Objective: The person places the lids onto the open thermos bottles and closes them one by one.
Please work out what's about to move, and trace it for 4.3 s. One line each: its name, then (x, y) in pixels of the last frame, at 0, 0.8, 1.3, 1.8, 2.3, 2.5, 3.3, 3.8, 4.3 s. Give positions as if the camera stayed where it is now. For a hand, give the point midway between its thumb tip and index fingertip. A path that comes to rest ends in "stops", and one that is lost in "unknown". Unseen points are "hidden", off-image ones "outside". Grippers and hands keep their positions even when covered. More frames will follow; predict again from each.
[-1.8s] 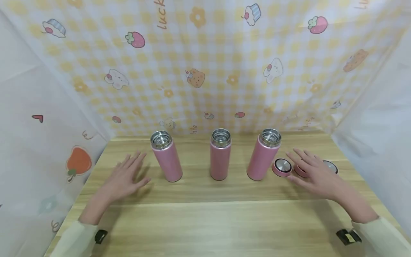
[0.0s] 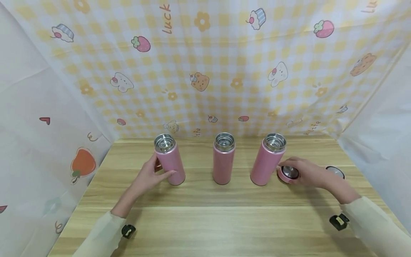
pink thermos lid with steel top: (288, 173) (293, 183) (289, 190) (281, 193) (271, 196) (268, 198) (258, 194) (251, 190) (242, 184)
right hand: (283, 175) (286, 184) (282, 192) (274, 196) (266, 200) (263, 201) (252, 197) (244, 193) (236, 188)

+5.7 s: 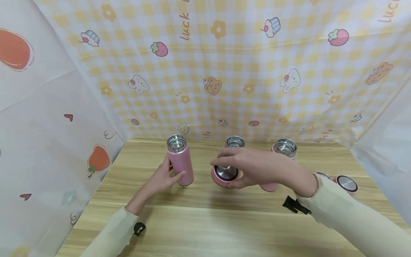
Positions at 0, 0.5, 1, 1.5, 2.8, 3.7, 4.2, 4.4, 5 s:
pink thermos lid with steel top: (225, 173) (216, 166) (207, 161) (197, 154) (179, 137) (173, 137) stops
right hand: (218, 180) (211, 172) (198, 166) (188, 159) (172, 142) stops

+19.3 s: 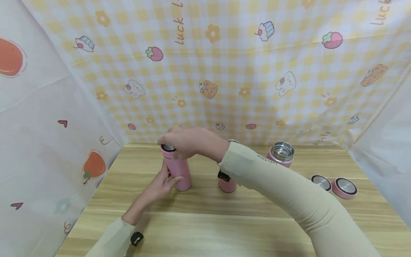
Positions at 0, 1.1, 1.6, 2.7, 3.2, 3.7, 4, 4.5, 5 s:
right hand: (163, 153) (168, 150) (170, 146) (165, 151) (165, 152) (167, 149) (171, 148) (169, 148) (166, 150)

